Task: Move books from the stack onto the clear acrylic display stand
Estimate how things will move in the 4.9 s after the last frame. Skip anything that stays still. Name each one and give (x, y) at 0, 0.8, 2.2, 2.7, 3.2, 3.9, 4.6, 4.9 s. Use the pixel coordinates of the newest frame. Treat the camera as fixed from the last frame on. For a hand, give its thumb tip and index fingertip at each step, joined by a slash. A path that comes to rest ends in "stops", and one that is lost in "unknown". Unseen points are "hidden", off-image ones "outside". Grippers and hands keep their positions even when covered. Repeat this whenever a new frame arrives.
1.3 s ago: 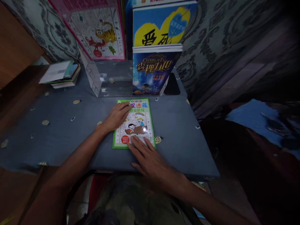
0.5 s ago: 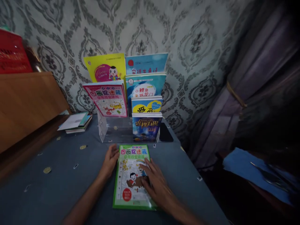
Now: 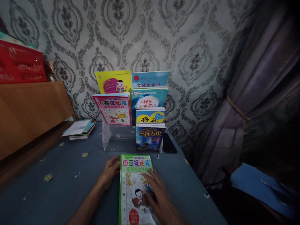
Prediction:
green picture puzzle book: (136, 189) (125, 159) (113, 108) (111, 105) (114, 106) (115, 108) stops
left hand: (124, 161)/(122, 158) (106, 146)/(109, 142) (97, 109)/(98, 106) (97, 108)/(98, 105) (101, 109)/(102, 105) (102, 107)/(103, 108) (103, 105)/(105, 109) (103, 106)/(106, 109)
right hand: (146, 190)/(142, 175) (140, 169)/(139, 159) (129, 108)/(123, 106) (127, 105)/(121, 104) (128, 107)/(125, 100) (127, 114)/(125, 101) (124, 116)/(122, 107) (124, 116)/(121, 107)

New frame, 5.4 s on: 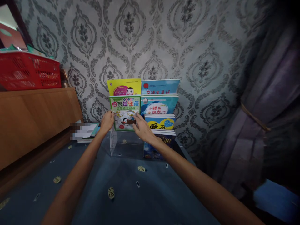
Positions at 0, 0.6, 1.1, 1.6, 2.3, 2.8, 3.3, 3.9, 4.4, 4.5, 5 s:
left hand: (112, 113)/(114, 116) (113, 113)/(113, 117) (113, 113)/(113, 116) (113, 111)/(112, 109) (113, 110)/(114, 111) stops
right hand: (133, 124)/(130, 115) (135, 122)/(132, 113) (137, 120)/(134, 111) (143, 101)/(145, 94) (142, 99)/(142, 96) (142, 99)/(138, 95) (142, 100)/(138, 95) (138, 104)/(138, 96) (140, 99)/(137, 97) stops

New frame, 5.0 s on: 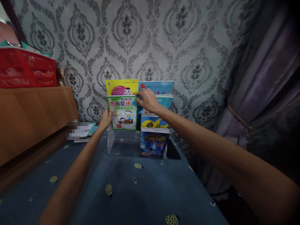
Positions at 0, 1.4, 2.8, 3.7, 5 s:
thin white booklet: (80, 130) (80, 130) (80, 132) (81, 133) (88, 168)
left hand: (110, 111)/(112, 110) (110, 112)/(110, 109) (85, 141)/(86, 133) (82, 141)/(86, 137) (100, 175)/(101, 178)
right hand: (137, 98)/(134, 96) (135, 101)/(133, 96) (127, 182)/(119, 180) (127, 179)/(122, 179) (126, 179)/(121, 179)

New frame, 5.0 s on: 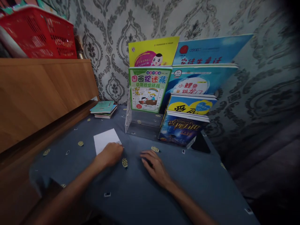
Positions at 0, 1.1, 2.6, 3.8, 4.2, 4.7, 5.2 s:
thin white booklet: (107, 142) (124, 160) (144, 160) (140, 160) stops
left hand: (118, 150)/(119, 152) (121, 142)/(123, 137) (135, 152)/(139, 147) (121, 145)/(127, 142) stops
right hand: (143, 159)/(137, 158) (143, 162)/(138, 162) (138, 161)/(138, 149) (149, 162)/(149, 152) (131, 165)/(121, 162) (128, 161)/(120, 157) (137, 155)/(138, 146)

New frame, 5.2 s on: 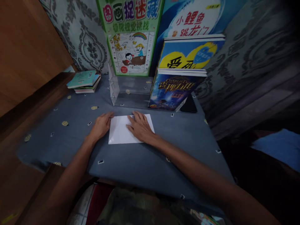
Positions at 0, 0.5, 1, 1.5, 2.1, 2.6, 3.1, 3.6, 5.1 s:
thin white booklet: (131, 129) (132, 129) (133, 129) (132, 128) (132, 128) (138, 116) (134, 110) (128, 104) (124, 40)
left hand: (110, 118)/(115, 114) (115, 120)/(118, 118) (150, 149)/(155, 142) (129, 143)/(140, 136) (126, 139)/(137, 136) (125, 118)/(128, 115) (122, 112)/(125, 106) (118, 106)/(119, 101) (106, 39)/(105, 37)
right hand: (127, 125)/(128, 116) (151, 122)/(147, 116) (151, 122)/(147, 115) (146, 131)/(148, 117) (150, 140)/(146, 128) (153, 129)/(152, 127) (150, 120)/(154, 120) (144, 114)/(141, 116) (152, 28)/(151, 35)

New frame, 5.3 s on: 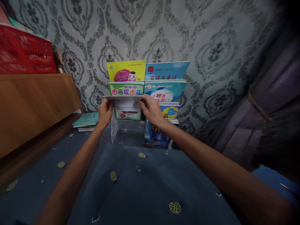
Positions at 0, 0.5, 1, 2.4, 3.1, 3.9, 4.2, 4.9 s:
left hand: (113, 103)/(113, 102) (114, 101)/(113, 101) (114, 101)/(115, 100) (114, 107)/(114, 106) (114, 107)/(113, 108) (91, 127)/(92, 122) (89, 125)/(91, 122) (87, 133)/(90, 126)
right hand: (140, 102)/(137, 103) (139, 100)/(136, 101) (139, 100)/(137, 102) (141, 99)/(134, 90) (143, 103)/(135, 95) (134, 170)/(128, 170) stops

